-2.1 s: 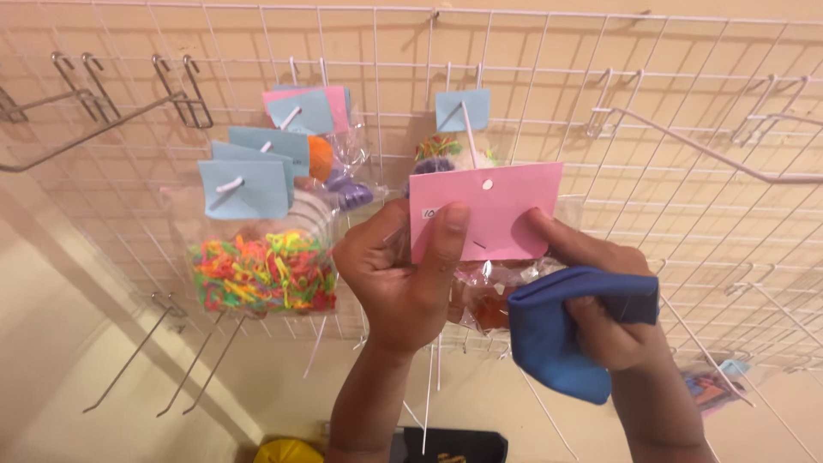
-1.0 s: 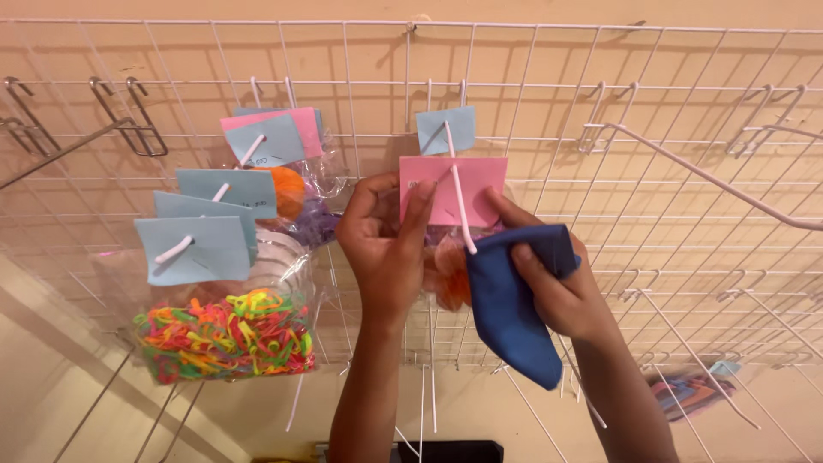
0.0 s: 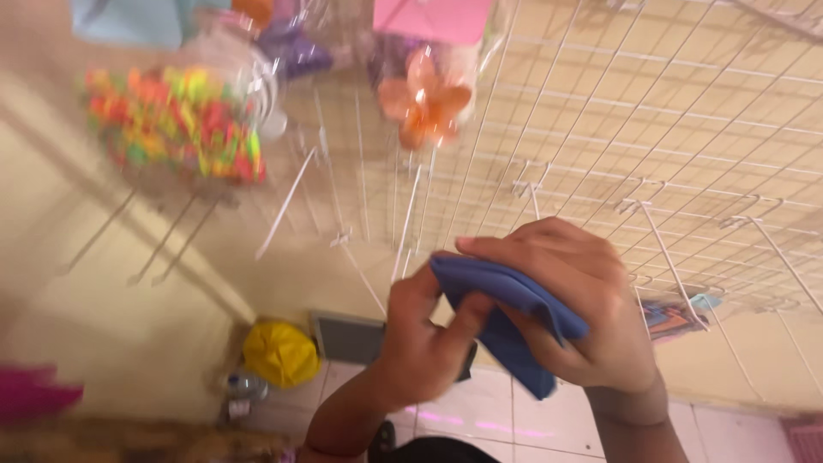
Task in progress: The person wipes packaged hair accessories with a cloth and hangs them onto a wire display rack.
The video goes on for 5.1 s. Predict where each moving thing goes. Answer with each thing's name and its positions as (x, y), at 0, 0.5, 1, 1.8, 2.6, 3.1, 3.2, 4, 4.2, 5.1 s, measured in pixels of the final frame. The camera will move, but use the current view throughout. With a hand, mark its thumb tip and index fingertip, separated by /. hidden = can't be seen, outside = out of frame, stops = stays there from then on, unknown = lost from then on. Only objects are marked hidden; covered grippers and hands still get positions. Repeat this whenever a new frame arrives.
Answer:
blue cloth: (504, 309) (406, 374) outside outside outside outside outside outside outside outside
left hand: (496, 294)/(493, 273) (453, 453)/(393, 418) outside outside outside outside outside outside outside outside
right hand: (504, 309)/(473, 249) (414, 343)/(368, 355) outside outside outside outside outside outside outside outside

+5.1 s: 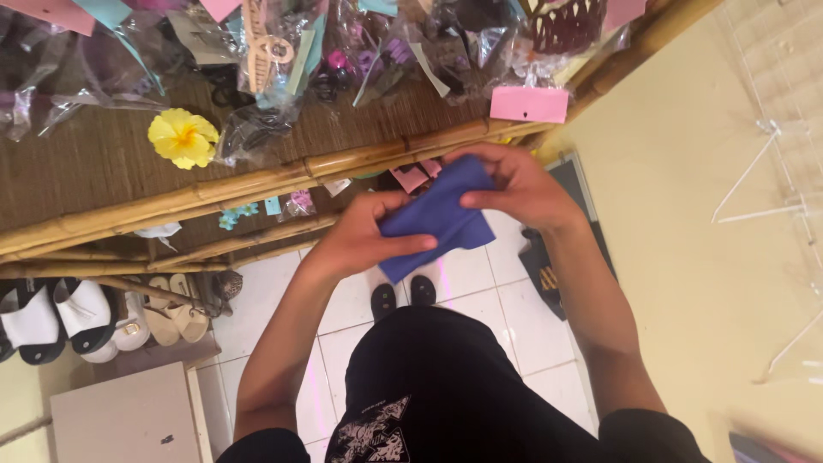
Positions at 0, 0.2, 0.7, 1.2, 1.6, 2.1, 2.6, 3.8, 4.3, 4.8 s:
blue cloth: (437, 221) (450, 189) (441, 186) (509, 275) (465, 215) (463, 187) (483, 210) outside outside outside
black and purple clip packet with blue card: (390, 57) (390, 57) (390, 57) (390, 57) (390, 57) (390, 57) (465, 131) outside outside outside
left hand: (430, 246)/(428, 222) (415, 210)/(423, 189) (418, 201)/(417, 182) (390, 335)/(407, 306) (442, 218)/(452, 222) (428, 186)/(426, 179) (420, 170)/(419, 148) (762, 456)/outside outside outside
right hand: (461, 205)/(446, 164) (487, 192)/(474, 138) (488, 186)/(469, 157) (547, 221)/(548, 240) (497, 167)/(453, 144) (465, 183)/(441, 177) (488, 202)/(475, 187) outside outside outside

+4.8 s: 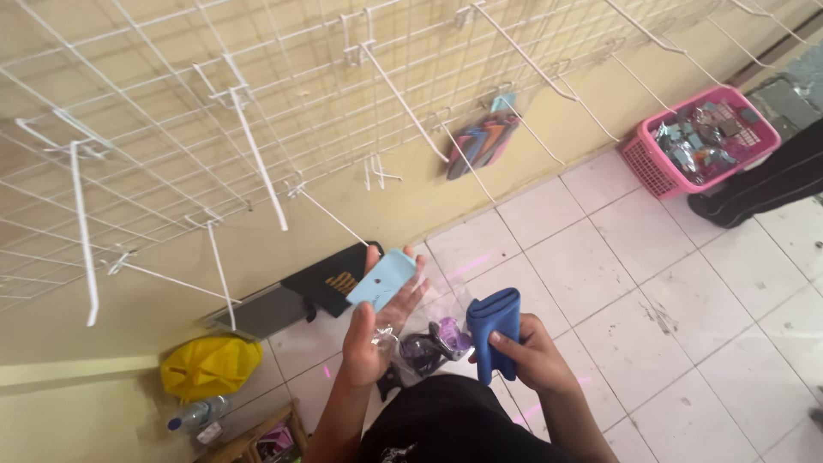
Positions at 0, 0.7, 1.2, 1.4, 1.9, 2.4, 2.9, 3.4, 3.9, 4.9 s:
blue cloth: (494, 328) (415, 371) (394, 361) (384, 358) (383, 334) (339, 312) (339, 283) (349, 304) (276, 389) (251, 349)
black and purple clip packet with blue card: (414, 322) (429, 326) (395, 321) (379, 316) (361, 292) (357, 347) (370, 330) (356, 350) (239, 327) (266, 372)
left hand: (362, 302)/(378, 246) (408, 376)/(423, 323) (385, 374)/(388, 311) (374, 362)/(373, 304) (356, 341)/(357, 280) (326, 328)/(336, 282) (335, 322)/(359, 289) (324, 349)/(350, 331) (260, 372)/(242, 322) (252, 381)/(249, 306)
right hand: (489, 330)/(478, 337) (437, 380)/(421, 355) (406, 386)/(393, 349) (402, 375)/(393, 329) (398, 351)/(385, 304) (365, 329)/(336, 294) (354, 306)/(331, 262) (360, 320)/(332, 313) (299, 344)/(250, 354) (298, 326)/(267, 323)

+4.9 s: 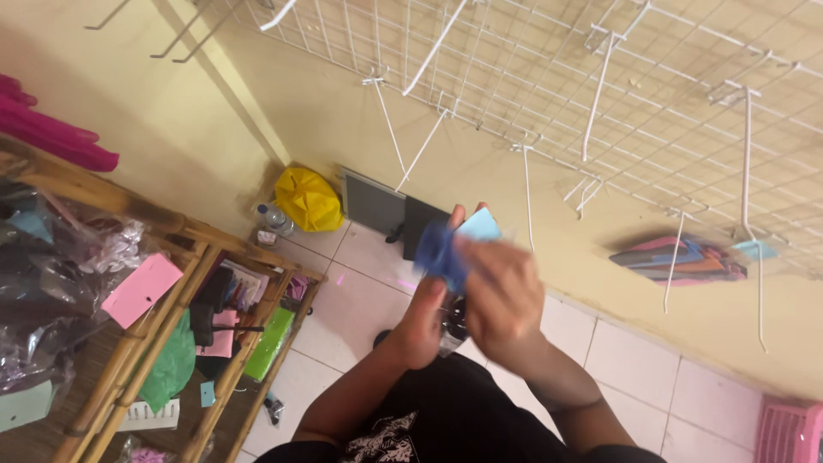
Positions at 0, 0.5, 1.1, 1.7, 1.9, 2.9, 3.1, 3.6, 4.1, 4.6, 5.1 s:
blue cloth: (441, 255) (435, 283) (445, 285) (512, 244) (468, 283) (501, 276) (469, 277) (442, 272) (432, 243) (439, 267) (509, 246)
black and purple clip packet with blue card: (460, 289) (464, 254) (474, 259) (483, 295) (475, 269) (475, 324) (466, 310) (437, 305) (409, 295) (435, 285) (484, 320)
left hand: (433, 280)/(460, 222) (450, 283)/(467, 214) (454, 302)/(479, 239) (466, 311)/(494, 254) (457, 298)/(482, 237) (469, 291)/(501, 274) (450, 278)/(482, 255) (411, 277)/(452, 239) (369, 272)/(426, 234) (396, 262)/(441, 225) (445, 282)/(502, 267)
right hand: (482, 274)/(476, 252) (469, 279)/(460, 270) (478, 293)/(460, 272) (511, 286)/(506, 260) (486, 304)/(470, 277) (505, 302)/(506, 273) (480, 307)/(474, 276) (478, 278)/(471, 248) (452, 258)/(431, 228) (481, 274)/(459, 242) (528, 268)/(519, 231)

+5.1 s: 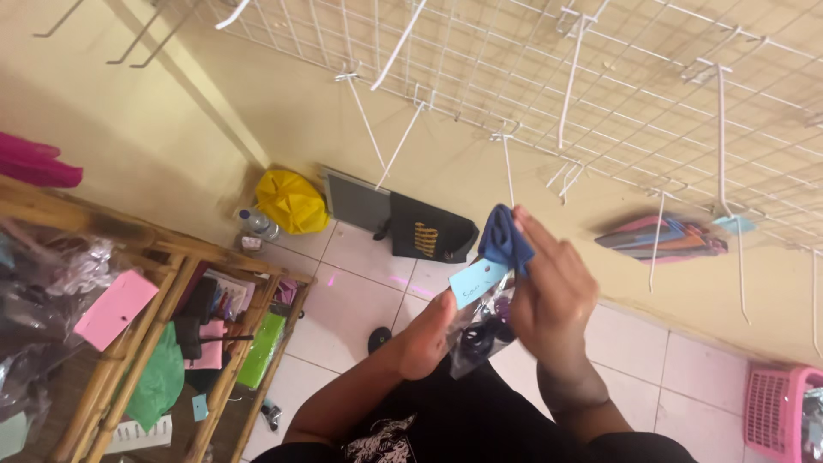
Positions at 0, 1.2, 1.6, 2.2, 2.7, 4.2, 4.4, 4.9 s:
blue cloth: (504, 239) (464, 288) (467, 285) (534, 256) (447, 368) (482, 265) (456, 302) (461, 276)
black and purple clip packet with blue card: (481, 315) (515, 269) (512, 264) (497, 320) (460, 284) (517, 257) (499, 271) (499, 259)
left hand: (440, 279)/(496, 259) (443, 287)/(510, 227) (460, 295)/(499, 238) (467, 270)/(515, 247) (402, 279)/(447, 227) (465, 257)/(509, 218) (456, 232)/(499, 206) (430, 230)/(502, 206)
right hand: (524, 260)/(514, 224) (505, 300)/(488, 260) (497, 292)/(482, 267) (554, 290)/(546, 247) (489, 362)/(450, 344) (522, 289)/(521, 243) (505, 332)/(470, 285) (501, 296)/(471, 258)

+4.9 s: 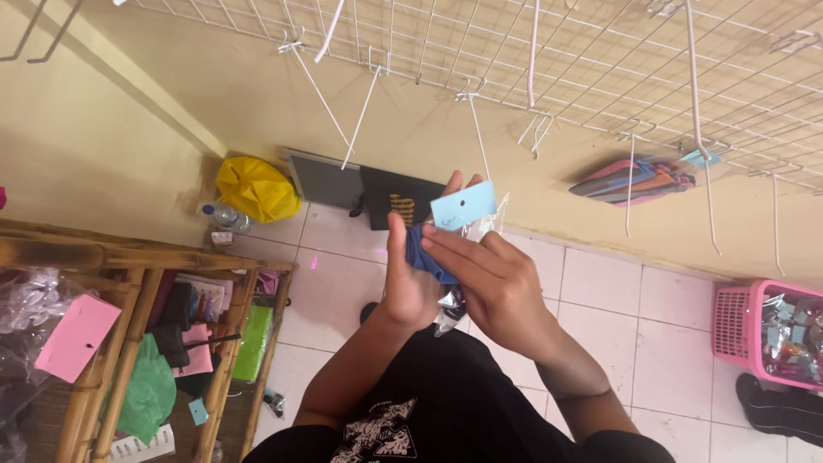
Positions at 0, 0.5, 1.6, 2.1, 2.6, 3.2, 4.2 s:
blue cloth: (426, 255) (458, 217) (474, 288) (490, 278) (543, 278) (485, 252) (397, 295)
black and purple clip packet with blue card: (463, 231) (456, 276) (483, 257) (463, 328) (457, 291) (449, 270) (393, 262)
left hand: (386, 212)/(460, 175) (432, 227)/(472, 191) (452, 233)/(505, 224) (450, 248)/(495, 258) (444, 236)/(494, 239) (416, 220)/(460, 198) (345, 244)/(387, 209)
right hand: (469, 269)/(433, 235) (490, 246)/(473, 200) (501, 293)/(472, 277) (523, 290)/(490, 276) (565, 280)/(540, 272) (507, 270)/(480, 254) (435, 305)/(411, 268)

